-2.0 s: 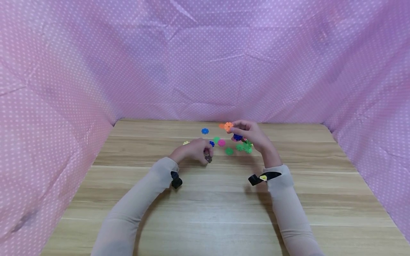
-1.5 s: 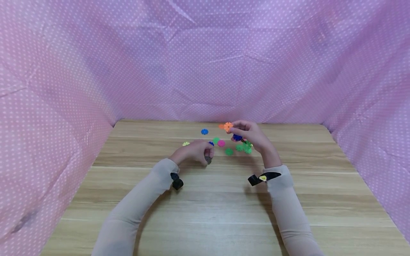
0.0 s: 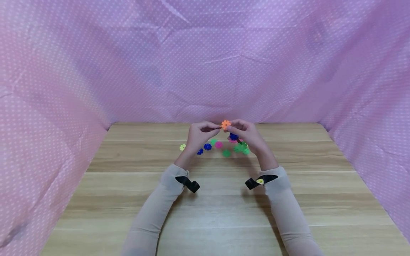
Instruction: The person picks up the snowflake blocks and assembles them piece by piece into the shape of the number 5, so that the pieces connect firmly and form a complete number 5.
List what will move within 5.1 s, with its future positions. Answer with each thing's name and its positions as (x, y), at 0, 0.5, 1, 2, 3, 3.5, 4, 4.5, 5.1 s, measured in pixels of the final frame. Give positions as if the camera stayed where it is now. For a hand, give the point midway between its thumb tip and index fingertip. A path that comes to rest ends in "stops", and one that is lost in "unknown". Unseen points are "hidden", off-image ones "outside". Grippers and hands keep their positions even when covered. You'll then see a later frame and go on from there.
dark blue snowflake block: (201, 151) (201, 151) (201, 151) (201, 151) (201, 151) (200, 150) (200, 151) (201, 152) (210, 130)
left hand: (219, 129) (217, 129) (218, 130) (218, 131) (209, 132) (201, 150) (199, 153) (200, 151) (208, 129)

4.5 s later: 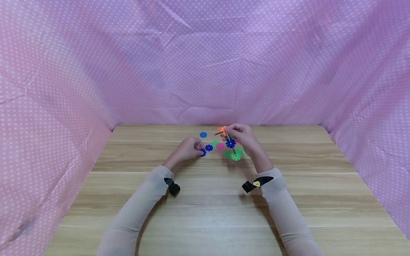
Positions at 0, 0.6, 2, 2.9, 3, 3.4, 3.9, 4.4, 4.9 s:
dark blue snowflake block: (202, 152) (211, 131) (217, 131) stops
left hand: (202, 152) (209, 130) (216, 128) (216, 129) (216, 130) (216, 130) (214, 126) (202, 125) (204, 146)

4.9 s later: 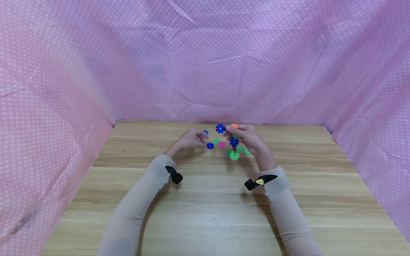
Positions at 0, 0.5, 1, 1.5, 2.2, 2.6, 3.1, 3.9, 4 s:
dark blue snowflake block: (210, 146) (210, 146) (210, 145) (209, 145) (211, 138) (212, 124) stops
left hand: (205, 142) (209, 147) (210, 147) (208, 147) (210, 138) (210, 124) (211, 126) stops

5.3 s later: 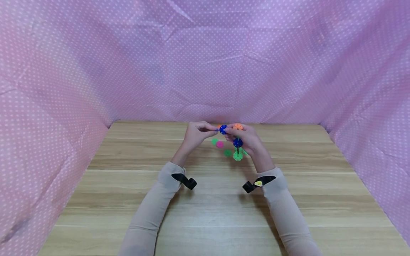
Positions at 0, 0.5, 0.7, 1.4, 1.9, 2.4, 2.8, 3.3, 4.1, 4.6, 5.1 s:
multicolored snowflake block assembly: (238, 142) (237, 146) (239, 147) (243, 164) (248, 169) (254, 172) (255, 173) (251, 172) stops
dark blue snowflake block: (224, 129) (225, 133) (226, 134) (234, 147) (240, 152) (245, 155) (245, 155) (241, 155) (238, 158) stops
dark blue snowflake block: (217, 130) (218, 133) (220, 134) (228, 148) (233, 152) (238, 156) (238, 157) (234, 155) (231, 153) stops
left hand: (216, 131) (217, 133) (219, 134) (225, 149) (223, 147) (229, 152) (227, 156) (222, 150) (223, 149) stops
right hand: (225, 129) (222, 134) (225, 134) (227, 151) (233, 156) (238, 159) (239, 160) (235, 158) (233, 155) stops

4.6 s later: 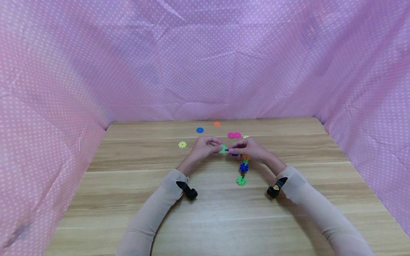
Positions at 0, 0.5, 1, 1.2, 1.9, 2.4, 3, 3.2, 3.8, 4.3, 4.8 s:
dark blue snowflake block: (234, 154) (235, 155) (234, 155) (234, 155) (236, 155) (240, 155) (241, 155) stops
green snowflake block: (223, 149) (224, 150) (223, 150) (223, 150) (224, 149) (227, 148) (229, 148) stops
pink snowflake block: (217, 141) (217, 141) (217, 141) (217, 141) (217, 141) (217, 141) (217, 141) (217, 141) (218, 142) (224, 145) (224, 145)
left hand: (221, 146) (222, 147) (222, 147) (222, 147) (222, 144) (207, 133) (213, 140) (216, 141) (216, 143) (216, 146) (223, 145)

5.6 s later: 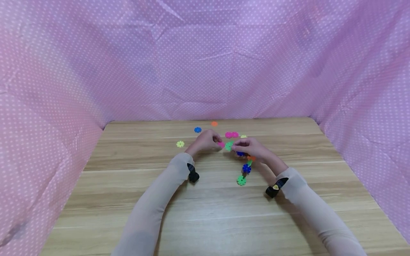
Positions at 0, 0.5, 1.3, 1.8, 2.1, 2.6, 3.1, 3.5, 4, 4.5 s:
multicolored snowflake block assembly: (247, 166) (247, 166) (246, 164) (242, 163) (241, 161) stops
dark blue snowflake block: hidden (235, 148) (235, 146) (231, 144) (230, 142) stops
green snowflake block: (229, 146) (229, 147) (228, 146) (225, 143) (224, 142) stops
left hand: (221, 147) (220, 147) (216, 144) stops
right hand: (231, 148) (232, 150) (230, 149) (226, 144) (225, 142) (221, 141) stops

